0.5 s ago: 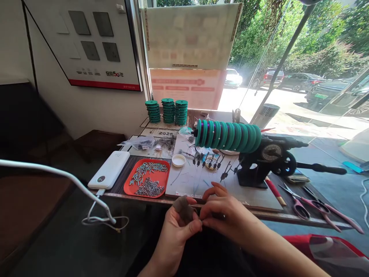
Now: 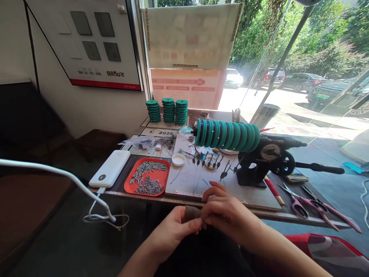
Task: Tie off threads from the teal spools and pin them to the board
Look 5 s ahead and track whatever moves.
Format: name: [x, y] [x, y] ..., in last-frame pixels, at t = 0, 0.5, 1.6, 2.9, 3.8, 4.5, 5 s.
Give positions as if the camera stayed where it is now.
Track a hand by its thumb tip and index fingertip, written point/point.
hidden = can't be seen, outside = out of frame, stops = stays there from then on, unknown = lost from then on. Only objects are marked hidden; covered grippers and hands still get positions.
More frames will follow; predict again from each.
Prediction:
thin fishing line with small metal swivel: [202, 222] [202, 219] [195, 234] [211, 237] stops
left hand: [205, 220]/[204, 232] [200, 221]/[202, 228] [199, 236]/[200, 245] [212, 238]/[210, 235] [209, 235]/[206, 238] [213, 244]/[212, 247] [209, 236]/[210, 242]
right hand: [205, 218]/[205, 228] [215, 213]/[211, 216] [195, 228]/[197, 236] unknown

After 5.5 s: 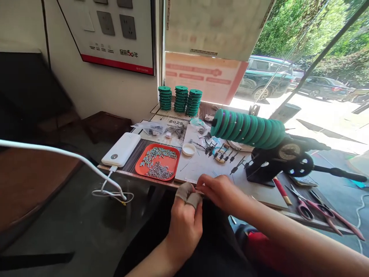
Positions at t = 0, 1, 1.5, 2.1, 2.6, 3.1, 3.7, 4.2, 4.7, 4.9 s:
thin fishing line with small metal swivel: [199, 194] [218, 224] [221, 225] [214, 221] [194, 192] [204, 207] [206, 210] [207, 212] [208, 213] [209, 214]
left hand: [199, 201]/[206, 197] [222, 225]/[218, 223] [222, 227]/[220, 225] [212, 219]/[214, 225] [195, 207]/[205, 203] [205, 207]/[207, 216] [207, 209]/[207, 216] [209, 211]/[208, 216] [211, 214]/[209, 216] [212, 215]/[209, 218]
right hand: [201, 188]/[200, 192] [223, 237]/[214, 233] [222, 235]/[218, 243] [216, 248]/[215, 259] [185, 182]/[188, 185] [209, 209]/[208, 216] [208, 211]/[208, 217] [211, 212]/[210, 216] stops

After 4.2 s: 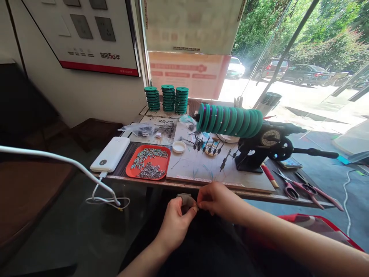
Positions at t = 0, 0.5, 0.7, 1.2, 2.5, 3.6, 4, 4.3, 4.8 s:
thin fishing line with small metal swivel: [198, 206] [199, 208] [200, 208] [204, 219] [185, 190] [209, 210] [199, 197] [195, 196] [197, 202]
left hand: [199, 206]/[199, 211] [201, 208]/[200, 210] [202, 209]/[200, 212] [207, 218]/[204, 214] [189, 205]/[195, 201] [212, 215]/[205, 211] [198, 205]/[205, 204] [196, 199]/[198, 200] [196, 201]/[197, 205]
right hand: [202, 206]/[201, 209] [203, 207]/[203, 210] [202, 207]/[202, 210] [213, 232]/[204, 228] [179, 182]/[181, 186] [217, 225]/[209, 228] [198, 200]/[200, 206] [191, 182]/[191, 184] [202, 223]/[197, 232]

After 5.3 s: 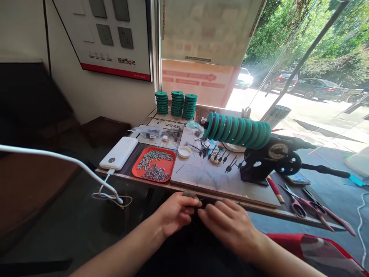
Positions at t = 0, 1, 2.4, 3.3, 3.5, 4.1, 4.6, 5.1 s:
thin fishing line with small metal swivel: [201, 203] [200, 205] [188, 190] [192, 189] [193, 194] [200, 213] [208, 211] [222, 220]
left hand: [199, 203]/[195, 201] [200, 205]/[195, 204] [195, 203]/[201, 204] [191, 201]/[199, 197] [194, 201]/[197, 203] [204, 212]/[200, 213] [208, 213]/[206, 218] [223, 225]/[217, 224]
right hand: [205, 209]/[198, 207] [204, 221]/[197, 217] [182, 179]/[186, 182] [185, 178]/[189, 183] [184, 181]/[185, 184] [200, 216]/[203, 225] [207, 203]/[206, 210] [240, 227]/[224, 218]

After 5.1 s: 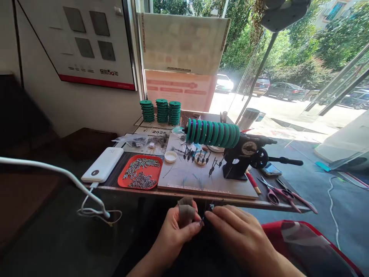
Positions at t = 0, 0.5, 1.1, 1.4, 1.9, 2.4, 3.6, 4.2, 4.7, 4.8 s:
left hand: [204, 224]/[201, 224] [204, 224]/[200, 224] [199, 227]/[199, 224] [189, 236]/[200, 226] [199, 228]/[197, 222] [200, 222]/[198, 220] [204, 214]/[202, 224] [209, 222]/[204, 225] [205, 218]/[203, 221] [203, 215]/[200, 219]
right hand: [216, 223]/[205, 217] [215, 229]/[201, 223] [206, 215]/[204, 221] [202, 218]/[202, 224] [198, 220]/[197, 226] [194, 231]/[191, 235] [218, 204]/[218, 208] [220, 204]/[221, 208] [219, 204]/[220, 208] [217, 202]/[219, 207]

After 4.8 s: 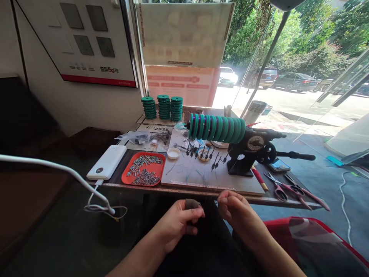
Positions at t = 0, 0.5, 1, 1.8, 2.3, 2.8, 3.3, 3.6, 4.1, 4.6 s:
short piece of thread: hidden hidden hidden hidden [183, 168] [196, 181] [197, 188] [196, 192] [196, 190] [191, 195]
left hand: [206, 212]/[203, 216] [200, 205]/[197, 209] [202, 207]/[201, 212] [208, 204]/[205, 210] [188, 169]/[185, 171] [185, 176]/[186, 179] [189, 189]/[192, 190] [189, 188]/[191, 190] [190, 189]/[192, 190] [193, 195]/[195, 203]
right hand: [221, 199]/[223, 204] [207, 213]/[206, 217] [207, 209]/[205, 213] [222, 191]/[224, 202] [178, 196]/[175, 192] [209, 185]/[207, 182] [210, 188]/[210, 187] [213, 187]/[212, 187] [208, 192]/[206, 190] [214, 198]/[209, 188]

